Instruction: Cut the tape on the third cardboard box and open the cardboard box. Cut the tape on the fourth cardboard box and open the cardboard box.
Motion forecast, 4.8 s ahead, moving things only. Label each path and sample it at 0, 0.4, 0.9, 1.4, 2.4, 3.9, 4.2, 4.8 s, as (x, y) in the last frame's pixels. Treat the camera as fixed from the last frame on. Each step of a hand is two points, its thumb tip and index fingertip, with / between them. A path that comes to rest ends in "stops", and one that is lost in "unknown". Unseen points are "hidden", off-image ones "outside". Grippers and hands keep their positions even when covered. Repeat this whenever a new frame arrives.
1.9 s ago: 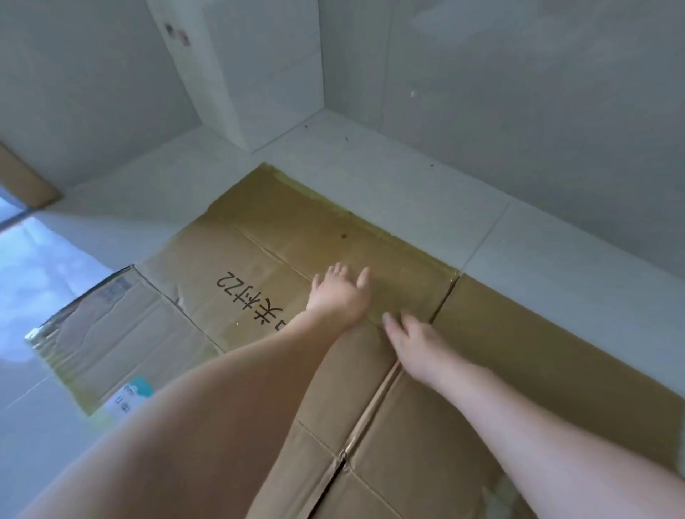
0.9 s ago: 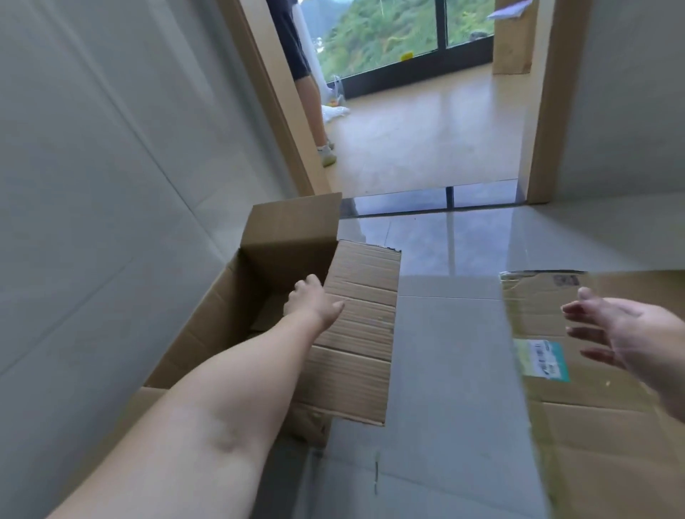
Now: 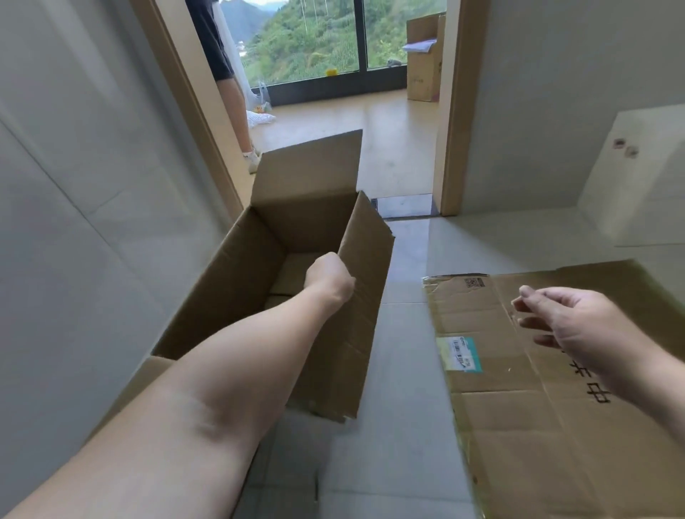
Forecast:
brown SF cardboard box with white labels: (276, 289) (410, 229) outside outside outside (632, 362) stops
left hand: (352, 274)/(342, 273) (497, 212)/(472, 206) outside outside outside unknown
right hand: (517, 289)/(509, 308) (638, 275)/(628, 291) outside unknown

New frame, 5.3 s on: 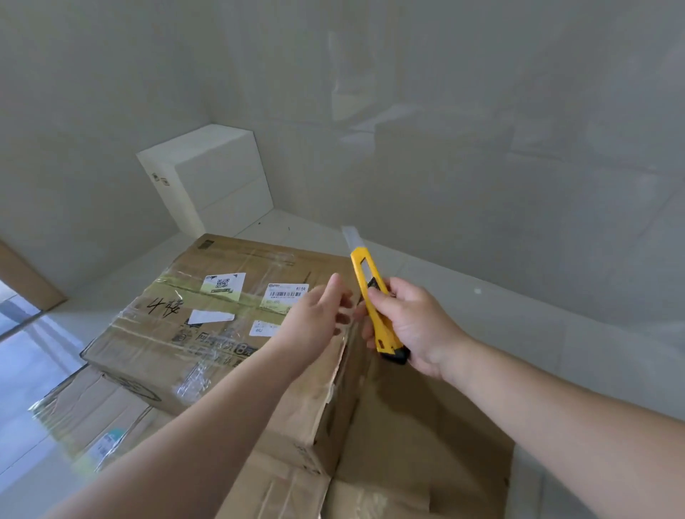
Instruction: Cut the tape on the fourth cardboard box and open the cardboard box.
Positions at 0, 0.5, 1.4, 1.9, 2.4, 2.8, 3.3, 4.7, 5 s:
brown SF cardboard box with white labels: (230, 337) (239, 331) (239, 331) (239, 330) (239, 329) (240, 328) (240, 326) (246, 324) (249, 327)
yellow utility knife: (377, 304) (404, 323) (397, 319) (393, 326) (401, 344) (410, 364) (406, 372) (409, 409) (414, 384)
left hand: (339, 273)/(355, 304) (343, 367)/(318, 381) (333, 363)/(319, 379) (335, 362)/(319, 379) (337, 357)/(322, 374) (337, 357)/(322, 372) (341, 352)/(326, 369) (353, 346)/(337, 365) (325, 335)/(303, 356)
right hand: (368, 289)/(358, 298) (395, 311)/(386, 316) (389, 307)/(381, 310) (383, 313)/(375, 318) (386, 330)/(377, 337) (393, 354)/(391, 367) (387, 356)/(383, 370) (387, 393)/(383, 406) (402, 366)/(395, 378)

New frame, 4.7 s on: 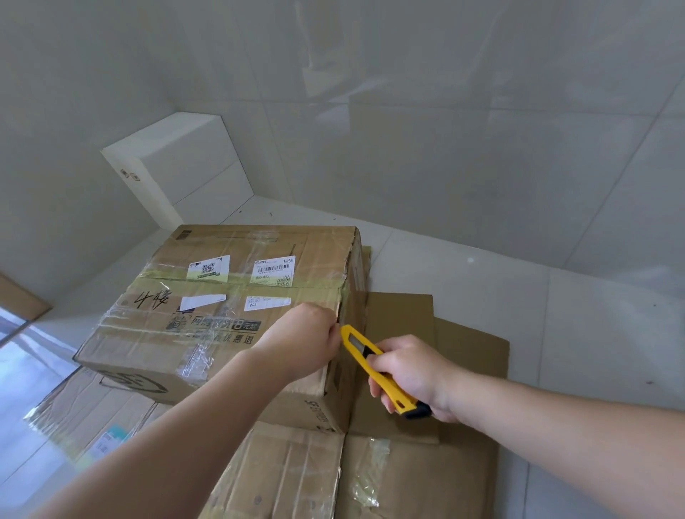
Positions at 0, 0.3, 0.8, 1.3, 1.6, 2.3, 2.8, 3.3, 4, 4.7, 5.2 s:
brown SF cardboard box with white labels: (233, 312) (231, 316) (245, 323) (250, 318) (255, 313) (279, 304) (248, 302) (244, 302) (255, 293) (257, 294) (262, 296)
yellow utility knife: (382, 371) (391, 345) (326, 356) (316, 332) (351, 268) (283, 336) (268, 303) (353, 261) (364, 314) (359, 335) (356, 348)
left hand: (335, 320)/(318, 340) (306, 312)/(285, 335) (141, 328)/(116, 318) (116, 332)/(95, 353) (114, 324)/(117, 348) (167, 267)/(148, 267) (126, 279)/(99, 292) (219, 372)/(176, 378) (259, 339)/(260, 346) (278, 338)/(274, 349) (292, 333)/(283, 350)
right hand: (370, 362)/(367, 374) (384, 334)/(378, 347) (319, 337)/(332, 362) (310, 312)/(321, 332) (348, 263)/(360, 275) (283, 319)/(278, 340) (271, 286)/(270, 306) (347, 245)/(352, 266) (364, 296)/(355, 305) (356, 315)/(347, 328) (350, 325)/(342, 340)

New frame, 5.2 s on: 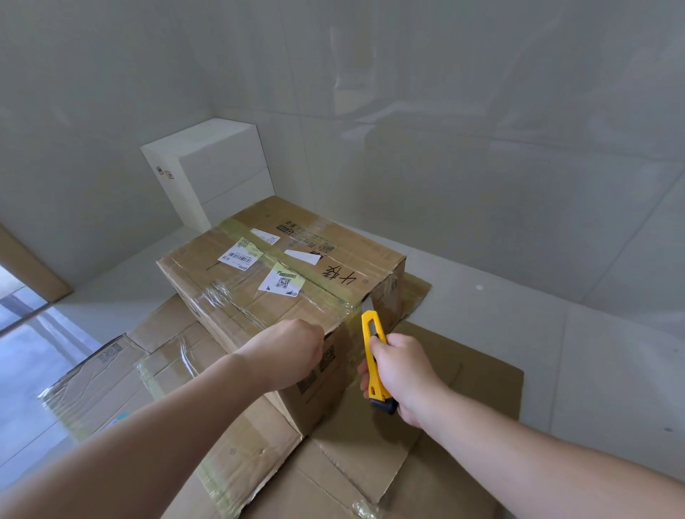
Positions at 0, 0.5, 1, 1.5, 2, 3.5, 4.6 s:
brown SF cardboard box with white labels: (289, 300) (289, 301) (290, 302) (294, 302) (298, 313) (297, 320) (292, 319)
yellow utility knife: (377, 360) (374, 375) (370, 394) (364, 400) (398, 336) (261, 247) (251, 252)
left hand: (314, 338)/(304, 354) (319, 336)/(310, 352) (326, 332)/(314, 350) (333, 329)/(321, 347) (354, 355)/(341, 375) (207, 261)/(209, 275) (207, 261)/(213, 272)
right hand: (373, 337)/(364, 350) (369, 352)/(359, 370) (367, 367)/(356, 385) (359, 378)/(349, 399) (394, 318)/(388, 335) (259, 250)/(267, 255) (252, 252)/(258, 257)

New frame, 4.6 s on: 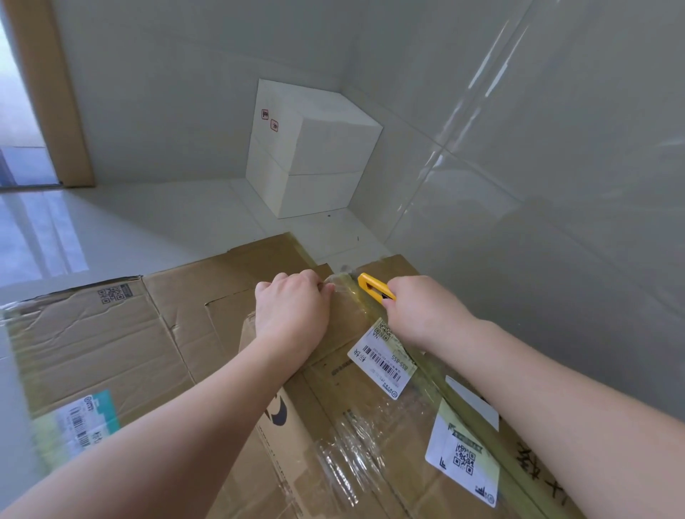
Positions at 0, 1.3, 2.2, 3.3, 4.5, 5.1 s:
brown SF cardboard box with white labels: (401, 407) (388, 406) (366, 407) (342, 396) (340, 389) (324, 386)
yellow utility knife: (390, 297) (460, 373) (561, 481) outside outside outside
left hand: (325, 274)/(316, 285) (328, 276)/(317, 285) (336, 285)/(326, 275) (464, 426)/(487, 430) (518, 454)/(530, 459) (630, 506)/(647, 510)
right hand: (388, 297)/(399, 310) (432, 354)/(451, 370) (512, 442)/(535, 462) outside outside outside

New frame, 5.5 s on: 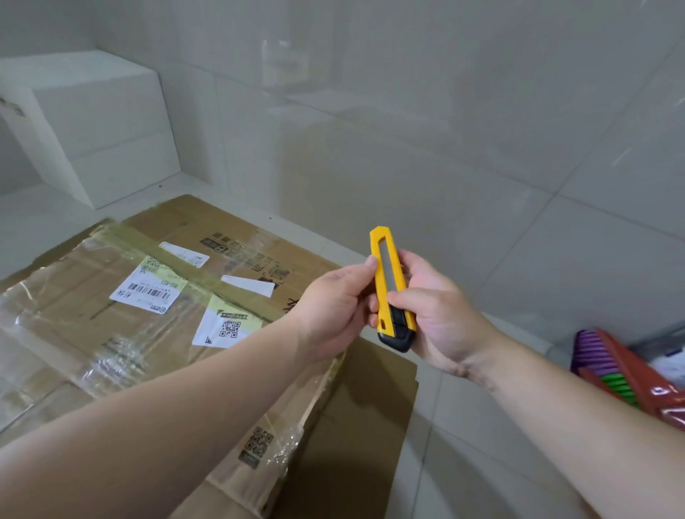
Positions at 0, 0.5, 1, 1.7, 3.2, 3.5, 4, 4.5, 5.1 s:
brown SF cardboard box with white labels: (171, 332) (171, 332) (171, 332) (171, 332) (223, 343) (213, 323) (206, 329) (219, 330) (247, 343)
yellow utility knife: (390, 287) (508, 318) (487, 340) (506, 305) hidden hidden hidden hidden hidden
left hand: (378, 258)/(397, 285) (453, 332)/(461, 336) (452, 345)/(462, 349) (423, 295)/(429, 292) (202, 281)/(212, 292) (106, 320)/(98, 313) (113, 391)/(33, 382) (98, 340)/(102, 281) outside
right hand: (378, 302)/(367, 260) (483, 324)/(485, 323) (473, 343)/(477, 350) (428, 256)/(433, 259) (311, 240)/(294, 244) (336, 193)/(321, 185) (288, 266)/(295, 237) (270, 238)/(322, 245) (361, 287)/(397, 272)

